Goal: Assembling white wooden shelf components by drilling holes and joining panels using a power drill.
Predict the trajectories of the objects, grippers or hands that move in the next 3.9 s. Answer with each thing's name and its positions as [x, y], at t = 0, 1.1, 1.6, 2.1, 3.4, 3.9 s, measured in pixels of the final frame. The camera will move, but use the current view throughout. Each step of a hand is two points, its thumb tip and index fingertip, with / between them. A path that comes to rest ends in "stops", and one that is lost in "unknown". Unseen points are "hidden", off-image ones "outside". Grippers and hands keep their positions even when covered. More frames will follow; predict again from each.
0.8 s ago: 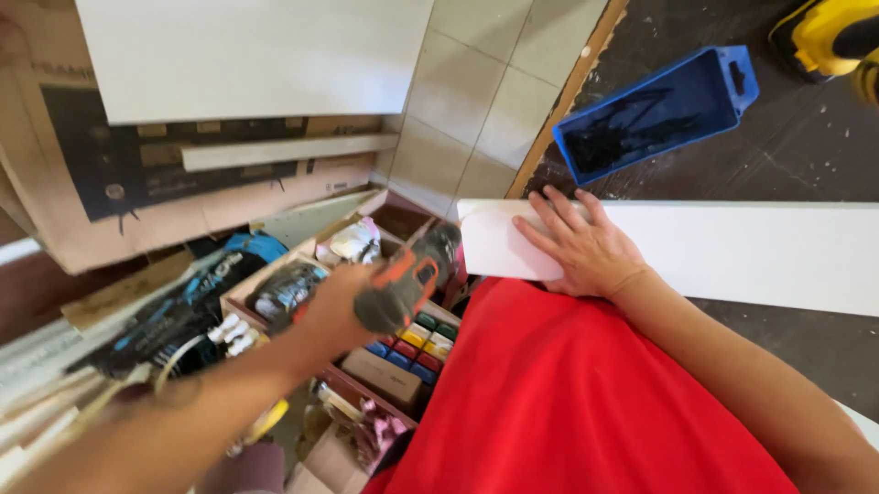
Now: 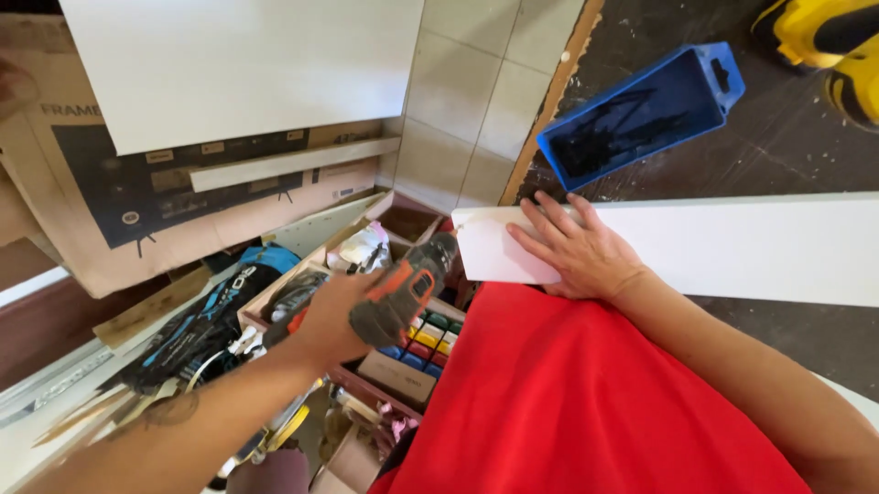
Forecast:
gray and orange cordless drill: [404, 291] [410, 283] [413, 278] [397, 308] [420, 335] [425, 335]
left hand: [400, 318]/[396, 292] [411, 301]/[403, 282] [409, 312]/[404, 298] [398, 347]/[389, 330] [413, 367]/[411, 349] [422, 369]/[412, 351]

